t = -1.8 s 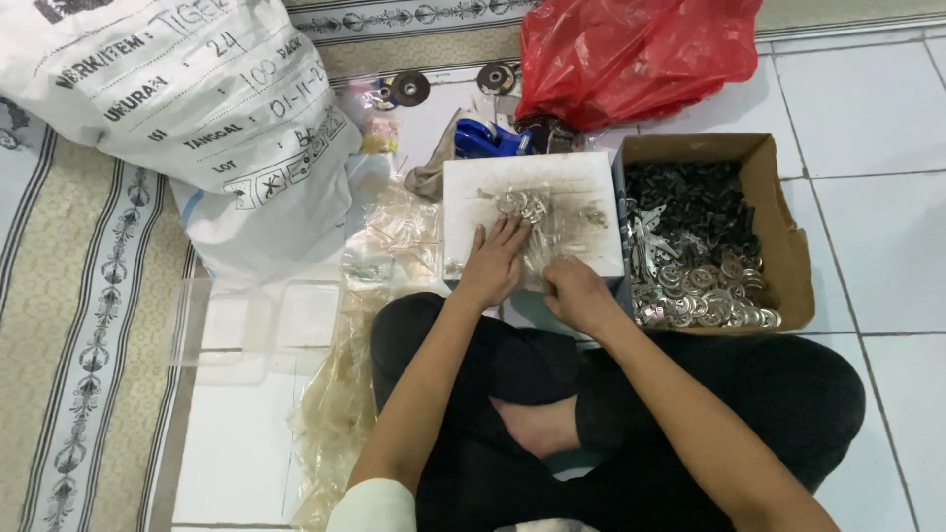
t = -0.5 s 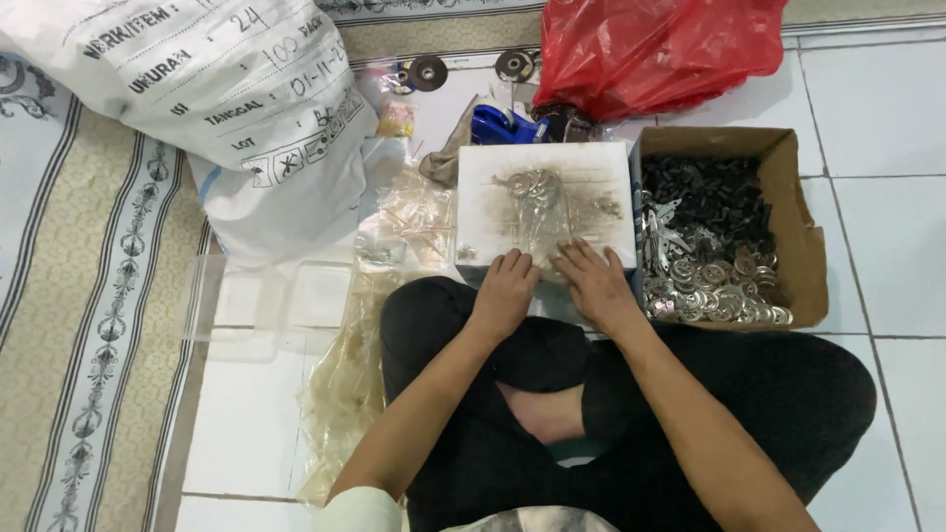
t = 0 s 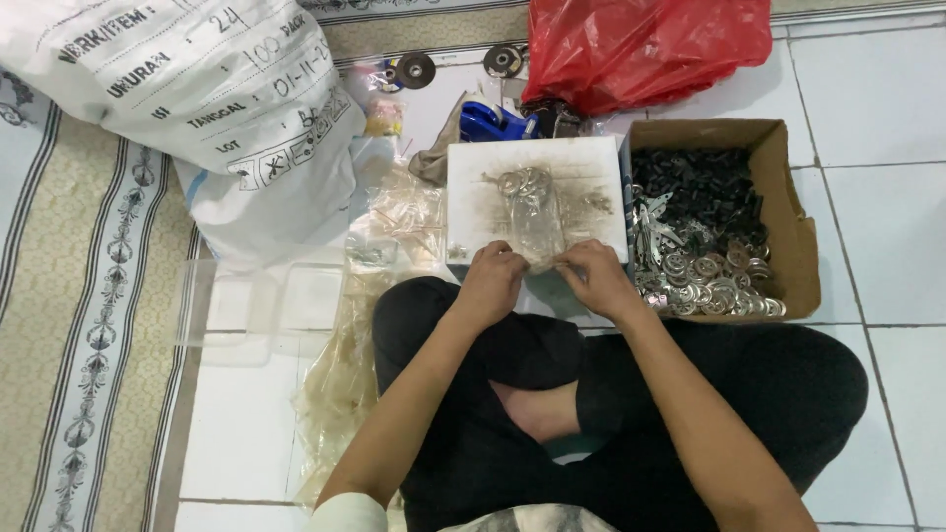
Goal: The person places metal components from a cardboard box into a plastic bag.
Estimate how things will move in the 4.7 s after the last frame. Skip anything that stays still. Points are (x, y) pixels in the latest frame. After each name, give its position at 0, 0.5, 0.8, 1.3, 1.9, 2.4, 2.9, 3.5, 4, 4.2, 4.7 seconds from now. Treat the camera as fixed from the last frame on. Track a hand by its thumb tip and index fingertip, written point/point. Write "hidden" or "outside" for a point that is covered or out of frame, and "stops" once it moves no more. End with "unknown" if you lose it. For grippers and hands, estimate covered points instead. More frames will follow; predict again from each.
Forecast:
clear plastic bag filled with metal parts: (532, 214) (532, 211) (532, 213) (528, 205) (528, 203) (523, 200) stops
left hand: (518, 274)/(522, 274) (517, 248)/(517, 242) (525, 269)/(526, 249) (514, 229)/(513, 229) (514, 216)/(505, 208) (562, 252)/(542, 219) stops
right hand: (560, 269)/(555, 265) (554, 241)/(562, 240) (548, 271)/(552, 241) (547, 231)/(557, 238) (547, 221)/(555, 234) (556, 146)/(558, 142) (517, 117)/(517, 123) (529, 121)/(529, 125) (537, 135)/(545, 113) (541, 136)/(549, 116) (554, 148)/(551, 139)

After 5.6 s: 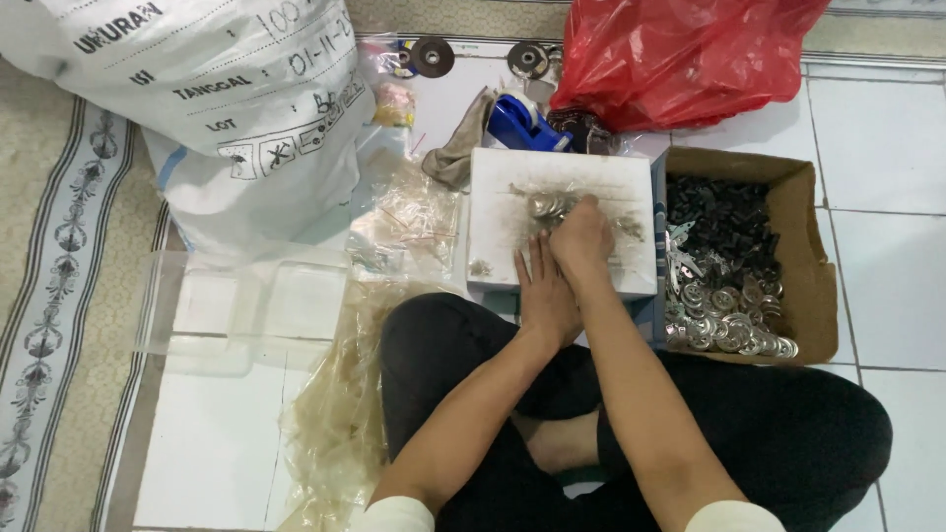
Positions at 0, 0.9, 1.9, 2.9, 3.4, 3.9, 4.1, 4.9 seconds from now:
clear plastic bag filled with metal parts: (548, 213) (567, 234) (566, 234) (558, 234) (407, 236) (316, 292) (318, 283) (316, 292)
left hand: (591, 296)/(565, 247) (531, 220)/(544, 221) (546, 250)/(517, 204) (529, 229)/(524, 223) (363, 268)/(351, 255) (291, 324)/(257, 312) (340, 295)/(335, 298) (573, 276)/(572, 252)
right hand: (559, 227)/(579, 215) (598, 209)/(596, 206) (608, 212)/(612, 200) (582, 221)/(588, 223) (429, 205)/(430, 200) (320, 247)/(312, 242) (353, 268)/(347, 269) (764, 267)/(771, 256)

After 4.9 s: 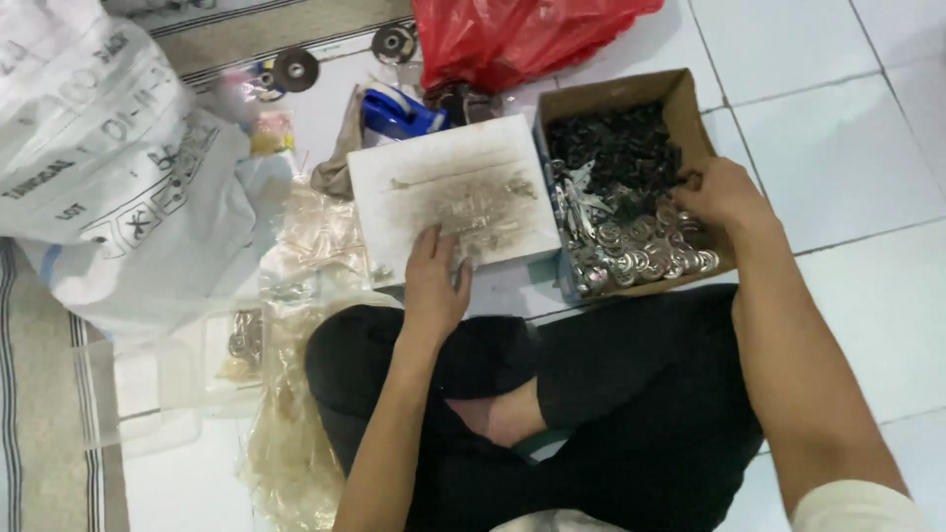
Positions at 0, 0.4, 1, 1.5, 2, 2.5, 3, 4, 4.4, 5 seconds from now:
bunch of round silver metal parts: hidden hidden hidden (671, 236) (664, 240) (609, 204) (479, 201) stops
left hand: (463, 257)/(458, 233) (565, 262)/(568, 246) (655, 262)/(660, 252) (664, 249)/(666, 229) (664, 243)/(665, 229) (603, 208)/(603, 190) (466, 207)/(461, 186) (504, 231)/(481, 189) (639, 253)/(643, 238) (665, 263)/(664, 265)
right hand: (672, 193)/(681, 179) (606, 223)/(609, 217) (698, 260)/(701, 245) (693, 253)/(692, 245) (676, 255)/(674, 240) (629, 206)/(629, 204) (490, 188)/(483, 176) (557, 199)/(534, 154) (694, 237)/(692, 224) (686, 260)/(687, 261)

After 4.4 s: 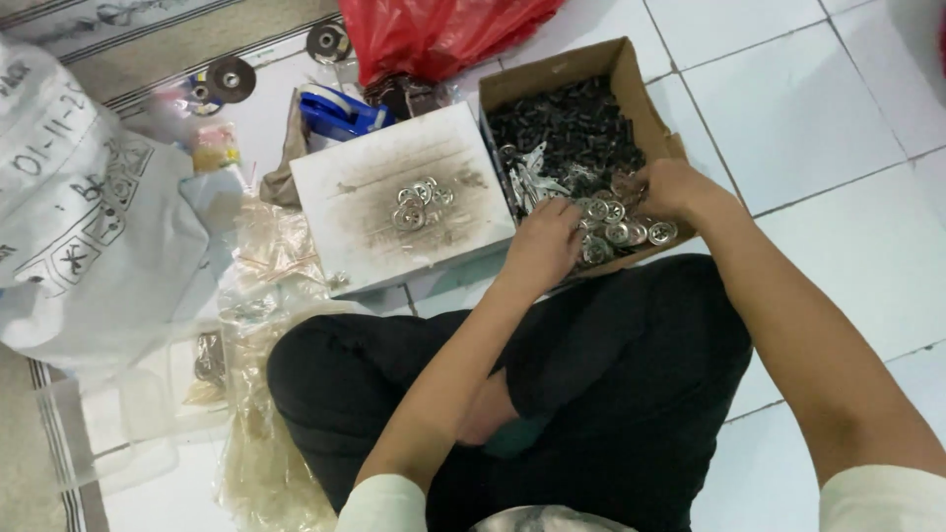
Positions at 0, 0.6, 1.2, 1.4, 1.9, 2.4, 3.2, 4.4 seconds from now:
bunch of round silver metal parts: hidden hidden (610, 209) (590, 198) (447, 202) (428, 201) (413, 203) (422, 202)
left hand: (579, 234)/(581, 219) (610, 240)/(610, 242) (604, 204)/(602, 199) (588, 201)/(581, 192) (425, 215)/(426, 195) (392, 208)/(393, 192) (405, 222)/(375, 189) (264, 434)/(259, 430)
right hand: (636, 209)/(633, 196) (632, 234)/(635, 233) (614, 219)/(616, 208) (603, 202)/(605, 200) (458, 206)/(461, 203) (439, 191)/(442, 180) (426, 220)/(414, 180) (415, 235)/(411, 186)

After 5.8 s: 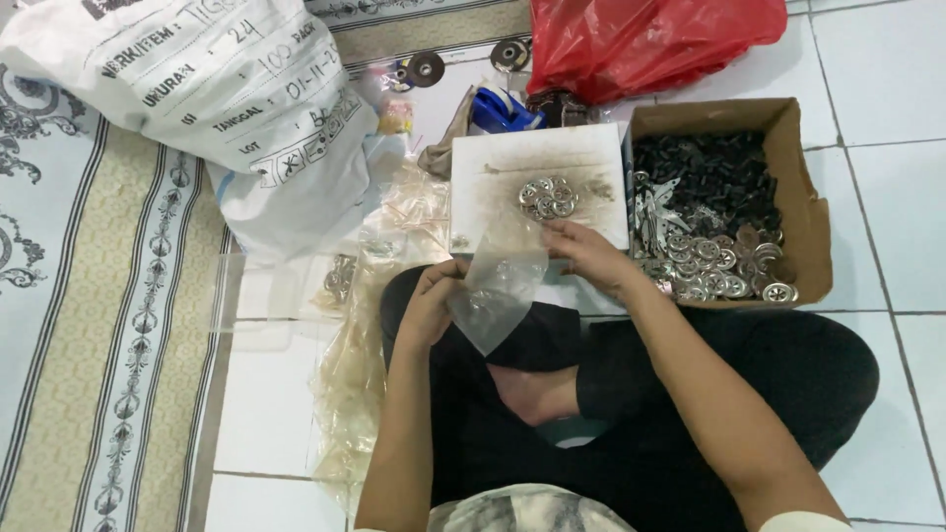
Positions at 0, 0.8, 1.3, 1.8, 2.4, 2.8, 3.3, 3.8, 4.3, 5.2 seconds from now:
small clear plastic bag: (498, 284) (521, 267) (514, 233) (538, 255) (508, 219) (503, 225) (530, 241) (511, 209) (536, 251) (525, 231)
left hand: (468, 283)/(478, 284) (506, 254)/(497, 271) (516, 256)/(525, 289) (524, 256)/(527, 250) (526, 260)/(514, 249) (507, 263)/(504, 256) (535, 270)/(510, 229) (497, 251)/(495, 238) (508, 237)/(520, 239) (513, 257)/(506, 239)
right hand: (540, 233)/(545, 225) (528, 248)/(542, 228) (531, 273)/(546, 259) (550, 251)/(547, 223) (556, 250)/(558, 214) (545, 249)/(535, 238) (546, 250)/(540, 222) (543, 246)/(538, 236) (551, 245)/(539, 226) (551, 246)/(551, 214)

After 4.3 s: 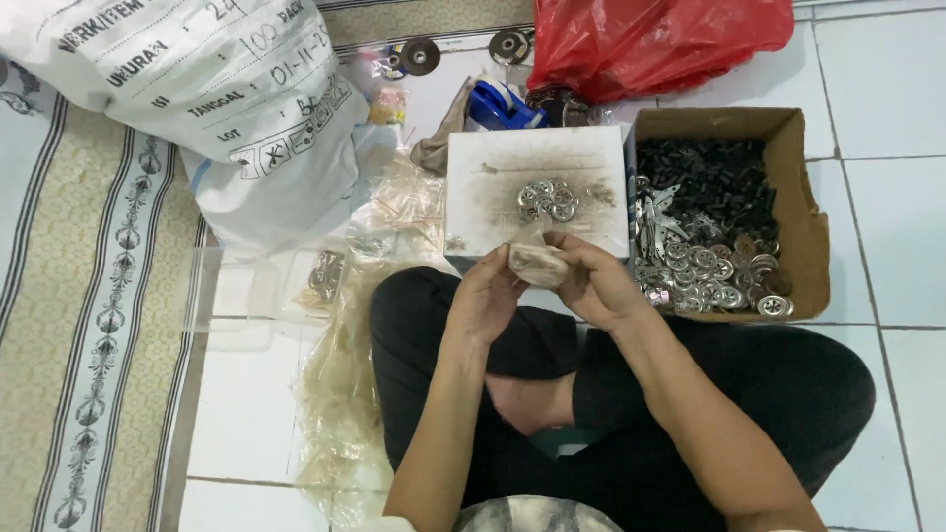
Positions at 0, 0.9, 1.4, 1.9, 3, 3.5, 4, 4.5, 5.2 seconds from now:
bunch of round silver metal parts: (547, 199) (547, 199) (542, 200) (538, 198) (518, 198) (515, 198) (505, 199) (524, 198) (499, 197)
bunch of round silver metal parts: (550, 201) (550, 201) (546, 202) (541, 196) (522, 196) hidden hidden hidden hidden
small clear plastic bag: (537, 260) (524, 237) (498, 200) (490, 195) stops
left hand: (508, 245)/(521, 247) (511, 264)/(505, 247) (482, 212)/(485, 210) (491, 212)/(491, 207) (494, 202)/(493, 205) (494, 204)/(494, 207) (492, 202)/(489, 205) (489, 208)/(486, 210) (483, 201)/(483, 202)
right hand: (554, 255)/(541, 234) (550, 253)/(552, 220) (542, 220)/(550, 192) (533, 209)/(558, 182) (517, 187)/(521, 182) (519, 186)/(518, 176) (509, 204)/(511, 169) (572, 225)/(573, 189) (498, 191)/(512, 189)

